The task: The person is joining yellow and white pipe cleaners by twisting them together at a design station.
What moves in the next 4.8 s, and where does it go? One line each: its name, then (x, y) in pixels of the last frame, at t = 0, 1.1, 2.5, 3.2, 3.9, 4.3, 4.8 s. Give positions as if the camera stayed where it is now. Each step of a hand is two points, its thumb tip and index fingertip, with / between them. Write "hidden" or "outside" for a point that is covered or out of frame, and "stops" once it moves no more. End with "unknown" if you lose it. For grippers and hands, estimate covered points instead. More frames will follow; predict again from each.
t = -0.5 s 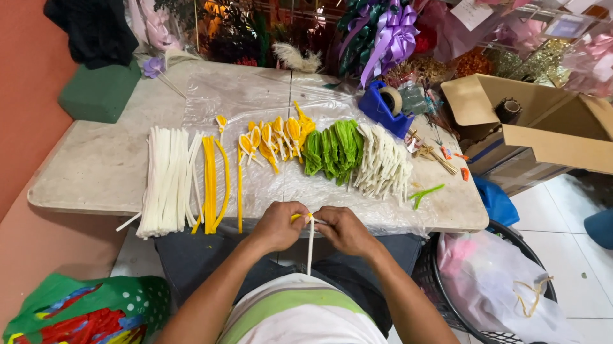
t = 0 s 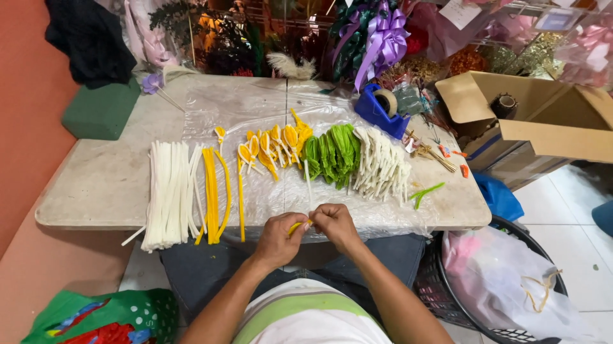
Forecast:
yellow and white pipe cleaner bundle: (307, 222) (303, 226) (307, 236) (303, 232) stops
left hand: (306, 224)/(310, 222) (301, 222)/(299, 217) (303, 244)/(303, 235) (292, 236)/(293, 232) (303, 234)/(304, 235) (307, 242)/(305, 240) (299, 241)/(305, 244)
right hand: (310, 214)/(311, 225) (313, 209)/(318, 191) (309, 238)/(309, 236) (298, 231)/(305, 233) (302, 221)/(305, 225) (304, 232)/(308, 230) (307, 233)/(312, 233)

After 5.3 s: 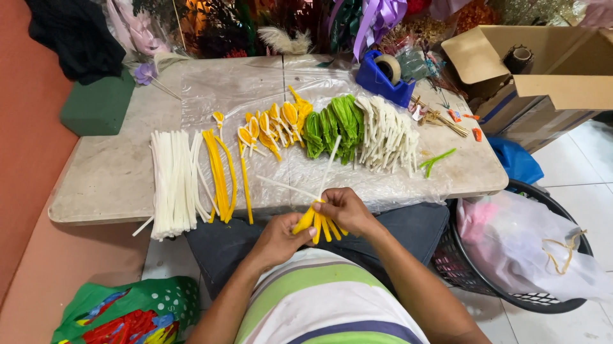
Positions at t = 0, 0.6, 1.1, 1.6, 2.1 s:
left hand: (317, 229)/(316, 224) (311, 222)/(314, 223) (307, 218)/(312, 222) (314, 220)/(316, 221) (312, 223)/(319, 228)
right hand: (313, 205)/(321, 212) (310, 204)/(315, 205) (309, 207)/(314, 205) (307, 205)/(312, 203) (315, 198)/(321, 205)

